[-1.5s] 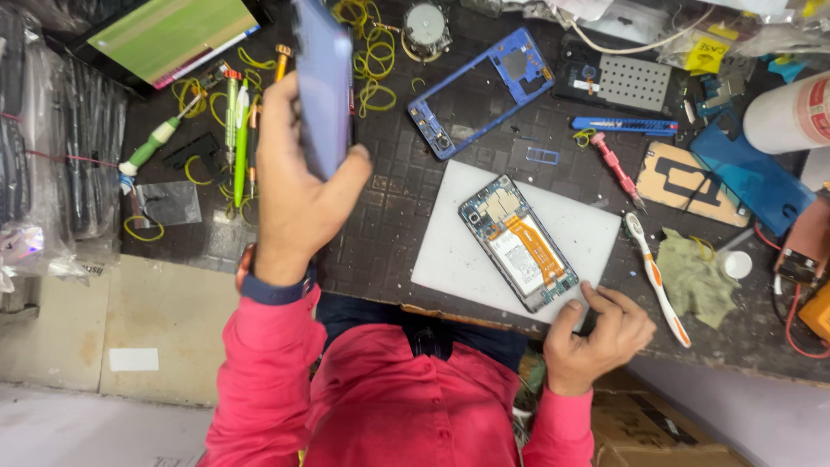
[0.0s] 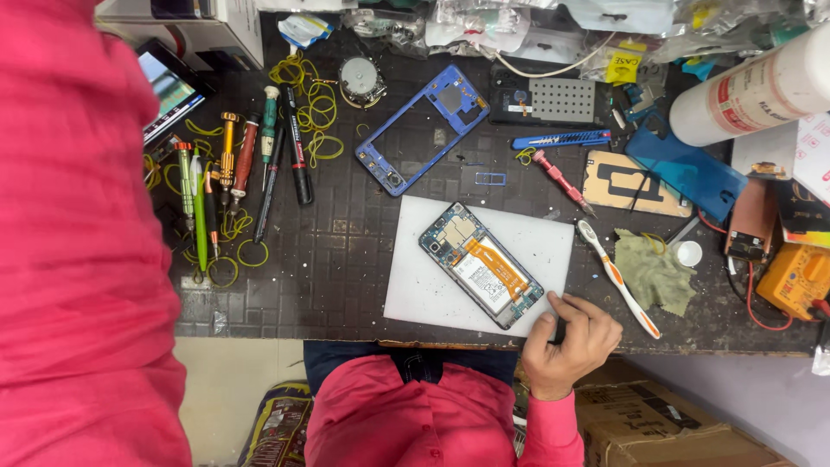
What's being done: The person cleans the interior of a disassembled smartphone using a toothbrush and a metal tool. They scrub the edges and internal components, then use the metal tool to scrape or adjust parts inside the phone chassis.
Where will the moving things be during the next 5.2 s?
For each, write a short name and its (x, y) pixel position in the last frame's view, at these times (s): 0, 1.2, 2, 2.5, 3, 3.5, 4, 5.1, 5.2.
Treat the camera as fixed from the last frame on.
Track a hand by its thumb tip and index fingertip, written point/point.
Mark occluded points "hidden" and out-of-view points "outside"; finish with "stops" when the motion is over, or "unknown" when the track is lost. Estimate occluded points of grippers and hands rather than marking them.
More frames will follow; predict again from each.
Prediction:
orange and white toothbrush: (617, 279) (617, 279) (627, 247) (623, 254) stops
olive green cloth: (652, 271) (652, 271) (655, 235) (645, 223) (664, 252) (708, 230) stops
pointed steel tweezers: (683, 230) (683, 230) (683, 230) (699, 206) (744, 234) (804, 271) (716, 281) (397, 255) (341, 243)
yellow rubber band: hidden hidden hidden hidden hidden (787, 287) (713, 300) hidden hidden
left hand: (173, 4)/(197, 7) (346, 250)/(332, 230) (435, 327)/(426, 247) (443, 332)/(429, 245) (439, 332)/(425, 246) (436, 334)/(425, 249) (443, 343)/(429, 254) (376, 275)/(369, 272) (329, 271)/(320, 268)
right hand: (550, 310)/(553, 296) (547, 311)/(550, 294) (670, 261)/(679, 252) (684, 206)/(711, 218) (714, 241)/(723, 248) (806, 273)/(802, 266) (734, 295)/(717, 282) (573, 290)/(571, 270) (598, 284)/(597, 274)

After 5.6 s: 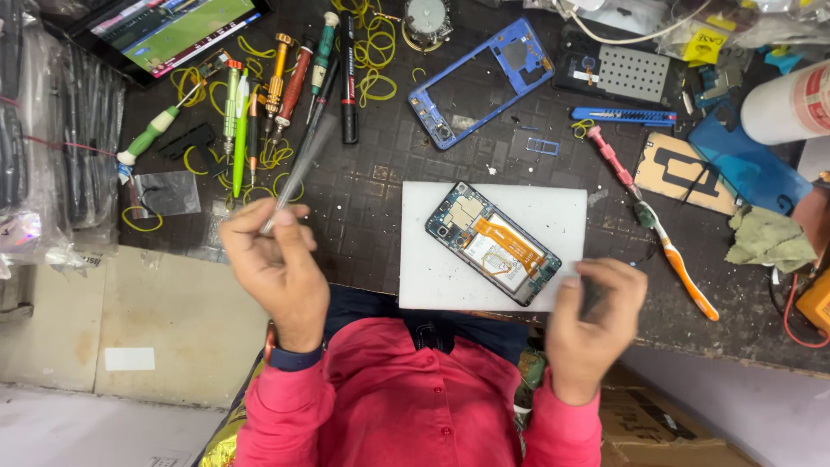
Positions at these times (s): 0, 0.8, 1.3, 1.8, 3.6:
pointed steel tweezers: (298, 171) (333, 140) stops
orange multimeter: (817, 304) (817, 304) outside outside outside
left hand: (289, 214)/(272, 209) (312, 195)/(263, 173) (379, 216)/(348, 203) (374, 209)/(346, 200) (379, 212)/(357, 195)
right hand: (568, 280)/(578, 268) (593, 276)/(609, 276) (807, 307)/outside outside (799, 133)/outside

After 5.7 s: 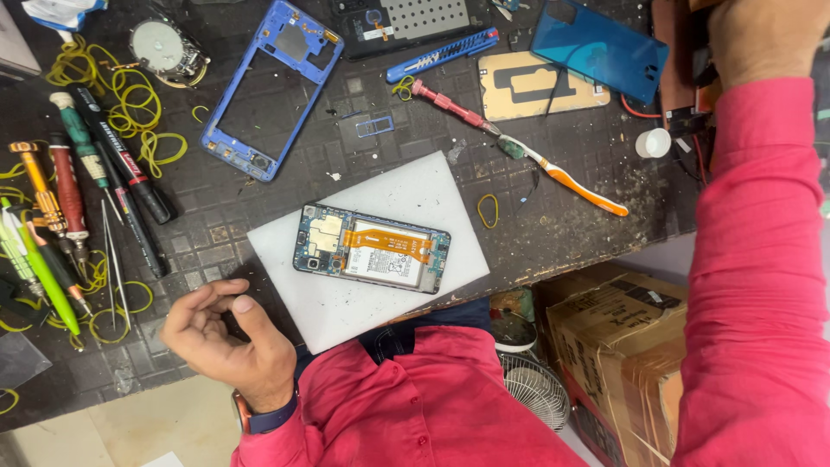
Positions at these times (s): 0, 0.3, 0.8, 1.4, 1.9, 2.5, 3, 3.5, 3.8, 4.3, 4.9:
disassembled smartphone with orange flex cable: (371, 249) (371, 249) (371, 249) (371, 249) (371, 249) (371, 249) (371, 249) (366, 254) (358, 263) (359, 268) (392, 271)
long steel tweezers: hidden hidden hidden (714, 95) (555, 293) (470, 335) (491, 258) (470, 236) (501, 245) (513, 232) (529, 211)
white foam pad: (370, 250) (370, 250) (370, 250) (370, 250) (370, 250) (370, 250) (370, 250) (370, 250) (370, 250) (379, 274) (371, 242)
left hand: (239, 295)/(206, 293) (241, 297)/(204, 293) (245, 301)/(205, 293) (234, 312)/(195, 318) (404, 342)/(392, 324) (388, 353)/(378, 347) (322, 347)/(322, 355) (350, 323)/(322, 311) (404, 316)/(416, 287) (381, 298)/(377, 309) (415, 296)/(403, 301)
right hand: outside outside outside (820, 88)/(758, 100) (640, 266)/(616, 257) (426, 352)/(426, 336) (417, 308)/(463, 275) (412, 297)/(453, 256) (395, 320)/(454, 275) (498, 235)/(483, 232) (497, 221)/(480, 200)

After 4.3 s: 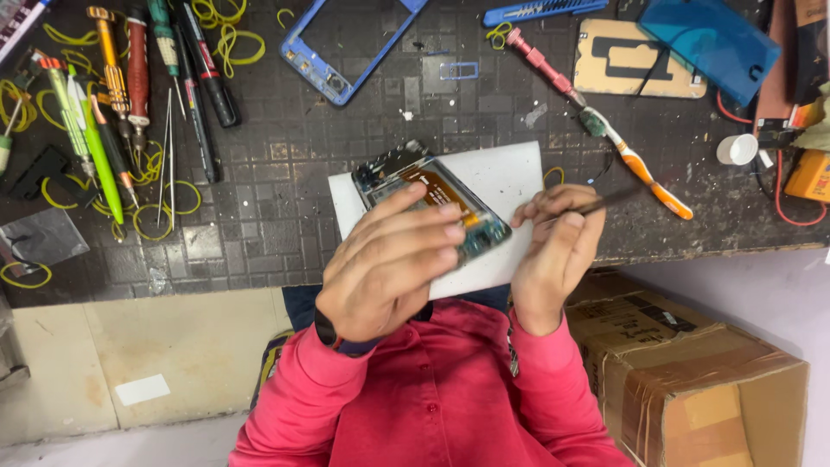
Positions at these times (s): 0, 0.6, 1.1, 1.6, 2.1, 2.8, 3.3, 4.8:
disassembled smartphone with orange flex cable: (431, 208) (463, 218) (468, 217) (470, 219) (476, 216) (471, 215) (471, 218) (461, 208)
long steel tweezers: (590, 206) (618, 185) (645, 321) (636, 317) (600, 336) (632, 327) (639, 298) (623, 294)
white foam pad: (438, 223) (435, 172) stops
left hand: (447, 243)/(449, 251) (480, 250)/(475, 249) (486, 252)/(491, 246) (479, 247)/(490, 245) (467, 257)/(499, 243) (471, 255)/(497, 243) (474, 258)/(490, 243) (490, 281)/(490, 271)
right hand: (573, 206)/(555, 202) (581, 189)/(561, 165) (580, 312)/(601, 291) (556, 301)/(583, 280) (547, 301)/(572, 283) (551, 292)/(580, 274) (587, 296)/(594, 273) (575, 293)/(580, 277)

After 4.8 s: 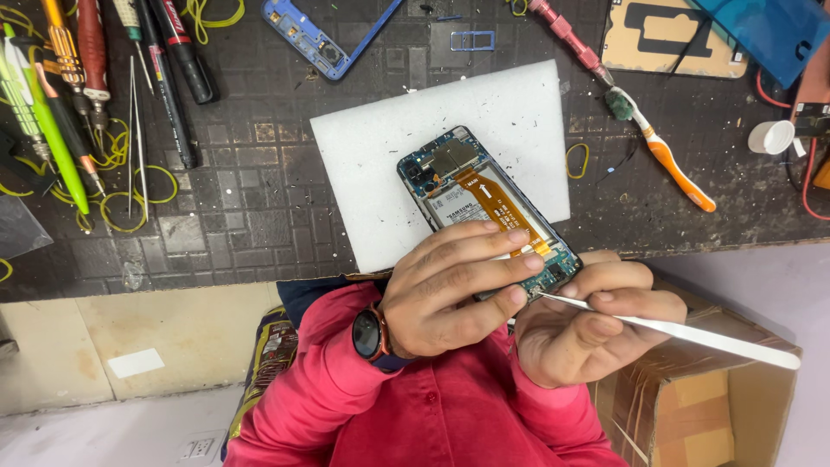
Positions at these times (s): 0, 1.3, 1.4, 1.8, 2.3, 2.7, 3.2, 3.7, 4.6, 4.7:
long steel tweezers: (664, 327) (544, 373) (519, 377) (558, 378) (692, 341) (616, 386) (685, 295) (690, 353) (617, 384) (672, 383)
left hand: (514, 299)/(517, 292) (527, 294)/(545, 263) (526, 296)/(546, 260) (527, 291)/(545, 263) (499, 268)/(538, 255) (507, 273)/(540, 261) (497, 269)/(536, 256) (498, 259)/(530, 257) (493, 265)/(532, 257) (493, 267)/(530, 256)
right hand: (611, 323)/(613, 299) (547, 303)/(546, 309) (536, 296)/(526, 300) (541, 340)/(533, 328) (617, 314)/(638, 301) (574, 305)/(603, 311) (607, 286)/(608, 273) (628, 339)/(629, 296) (569, 318)/(584, 301) (595, 321)/(605, 297)

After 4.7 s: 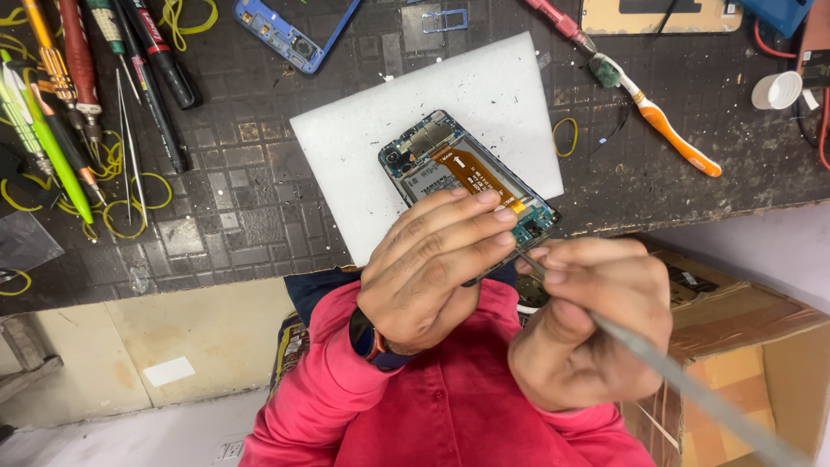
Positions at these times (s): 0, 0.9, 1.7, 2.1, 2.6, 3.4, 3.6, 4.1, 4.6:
disassembled smartphone with orange flex cable: (469, 195) (468, 193) (467, 192) (469, 190) (469, 189) (461, 229) (464, 247) (493, 230) (457, 204)
long steel tweezers: (648, 353) (663, 316) (672, 335) (674, 305) (652, 307) (586, 165) (589, 162) (591, 158) (584, 156)
white foam pad: (429, 149) (429, 149) (429, 149) (429, 149) (429, 149) (442, 162) (442, 139) stops
left hand: (471, 249)/(501, 232) (473, 236)/(493, 234) (478, 231)/(490, 231) (481, 222)/(484, 221) (485, 224)/(487, 220) (463, 254)/(450, 247) (483, 268)/(470, 213) (520, 280)/(530, 152) (494, 226)/(475, 199)
right hand: (565, 294)/(579, 269) (589, 299)/(597, 265) (645, 341)/(625, 297) (632, 302)/(616, 295) (674, 328)/(630, 291) (591, 163)/(570, 151) (592, 162)/(575, 147) (582, 157)/(574, 144) (577, 153)/(570, 144)

